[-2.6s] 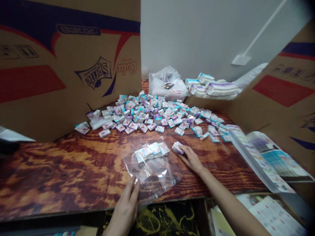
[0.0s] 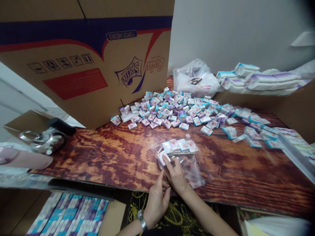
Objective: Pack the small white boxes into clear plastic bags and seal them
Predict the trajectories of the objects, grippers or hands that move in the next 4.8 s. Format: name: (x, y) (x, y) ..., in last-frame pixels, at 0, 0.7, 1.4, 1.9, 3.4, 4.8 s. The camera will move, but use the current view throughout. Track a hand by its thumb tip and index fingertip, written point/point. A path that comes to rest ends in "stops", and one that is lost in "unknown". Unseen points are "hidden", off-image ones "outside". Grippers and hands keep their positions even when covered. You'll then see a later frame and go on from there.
clear plastic bag: (180, 165) (175, 164) (174, 162) (174, 161) (170, 160) (173, 160)
stack of small white and purple boxes: (163, 159) (157, 156) (154, 150) (154, 145) stops
left hand: (167, 188)/(164, 170) (161, 186)/(157, 168) (159, 185)/(156, 167) (156, 183)/(153, 166) (189, 163)/(194, 154) (189, 158)/(188, 150)
right hand: (166, 167)/(163, 156) (165, 172)/(162, 171) (158, 165)/(155, 160) (168, 163)/(166, 161) (199, 166)/(193, 165) (206, 146)/(203, 139)

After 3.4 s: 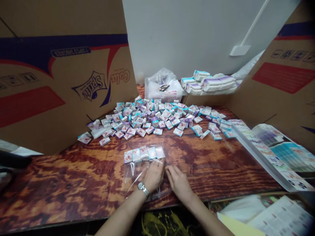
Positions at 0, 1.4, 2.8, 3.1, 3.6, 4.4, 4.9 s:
stack of small white and blue boxes: hidden hidden (160, 137) (168, 124) (169, 128) (179, 150) (178, 150)
left hand: (162, 169)/(166, 159) (162, 164)/(161, 156) (154, 175)/(157, 165) (155, 175)/(157, 164) (155, 178)/(158, 166) (168, 184)/(172, 181) (138, 193)/(140, 187)
right hand: (169, 171)/(164, 171) (175, 149)/(172, 143) (160, 138)/(158, 130) (166, 125)/(168, 117) (167, 130)/(167, 122) (183, 156)/(177, 142) (179, 156)/(177, 147)

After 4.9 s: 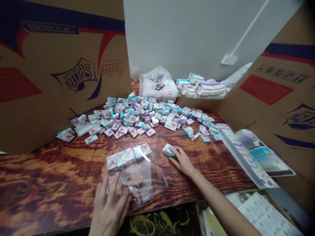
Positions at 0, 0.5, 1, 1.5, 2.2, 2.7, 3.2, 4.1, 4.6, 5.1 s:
clear plastic bag: (135, 174) (133, 180) (134, 176) (133, 177) (133, 179) hidden hidden (132, 177) (131, 178) (128, 177)
stack of small white and blue boxes: (169, 151) (167, 163) (121, 184) (113, 184) (110, 177) stops
stack of small white and purple boxes: hidden hidden hidden hidden (147, 133) (140, 131) (132, 129) (160, 144) (157, 162) (124, 172)
left hand: (128, 199)/(130, 192) (115, 198)/(115, 182) (111, 202)/(113, 183) (110, 202)/(100, 185) (111, 200)/(115, 184) unknown
right hand: (171, 157)/(169, 149) (172, 169)/(172, 155) (126, 191)/(122, 177) (122, 187)/(115, 179) (150, 136)/(145, 131) (144, 135)/(138, 130) (131, 133)/(131, 123) (164, 149)/(160, 141) (160, 171)/(156, 158) (128, 183)/(125, 170)

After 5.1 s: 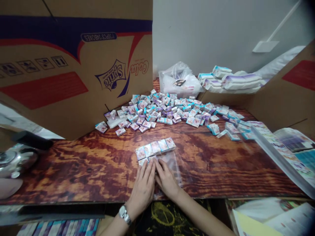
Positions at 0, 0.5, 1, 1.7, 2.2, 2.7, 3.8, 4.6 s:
stack of small white and blue boxes: hidden hidden (169, 124) (150, 116) (172, 127) hidden (167, 168) (159, 157)
left hand: (149, 180)/(156, 164) (151, 179)/(157, 166) (155, 176)/(157, 167) (155, 173)/(156, 166) (156, 176)/(157, 166) (156, 176)/(157, 166) (152, 173)/(159, 159) (157, 165)/(162, 152)
right hand: (158, 171)/(155, 159) (165, 164)/(160, 159) (168, 126)/(165, 120) (153, 121)/(147, 114) (171, 127)/(167, 119) unknown

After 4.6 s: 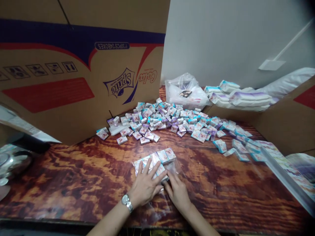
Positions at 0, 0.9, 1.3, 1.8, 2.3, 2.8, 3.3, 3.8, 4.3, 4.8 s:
stack of small white and purple boxes: hidden (154, 136) (145, 140) (182, 189) (173, 173) (174, 174) (168, 168) stops
stack of small white and blue boxes: hidden hidden hidden hidden (221, 146) (221, 146) (221, 146) (221, 146) (213, 149) (209, 151)
left hand: (160, 185)/(166, 170) (163, 188)/(166, 171) (162, 187)/(167, 171) (168, 185)/(171, 166) (167, 180)/(170, 166) (168, 180)/(167, 162) (168, 180)/(168, 163) (170, 185)/(175, 172) (166, 185)/(175, 175) (167, 186)/(175, 174)
right hand: (169, 183)/(164, 173) (154, 139)/(151, 132) (147, 143)/(141, 137) (184, 193)/(177, 175) (172, 180)/(172, 166) (173, 185)/(175, 173) (173, 178)/(170, 167) (193, 180)/(187, 168) (212, 152)/(213, 142) (210, 153)/(208, 144)

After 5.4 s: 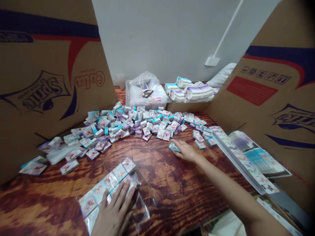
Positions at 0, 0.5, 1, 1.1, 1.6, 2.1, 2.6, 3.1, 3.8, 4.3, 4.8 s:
clear plastic bag: (118, 200) (116, 204) (115, 212) (116, 212) (116, 212) (115, 210) (115, 212) (115, 211) (113, 210) (113, 204) (114, 203)
stack of small white and blue boxes: (174, 147) (173, 151) (169, 151) (168, 150) (166, 150) (167, 149) (167, 149) (166, 149) (145, 198) (143, 190) (145, 189)
left hand: (129, 207)/(135, 190) (130, 207)/(134, 189) (133, 197)/(133, 177) (133, 196)/(133, 176) (132, 196)/(133, 177) (133, 193)/(134, 175) (134, 194)/(133, 175) (134, 193)/(134, 173) (136, 190)/(139, 172) (130, 194)/(137, 174) (129, 192)/(137, 175)
right hand: (175, 150)/(171, 139) (176, 155)/(173, 147) (171, 156)/(169, 147) (169, 156)/(167, 146) (167, 155)/(167, 145) (168, 153)/(168, 145) (168, 153)/(167, 145) (165, 154)/(165, 145) (146, 207)/(139, 193) (143, 200)/(140, 185) (143, 198)/(144, 183)

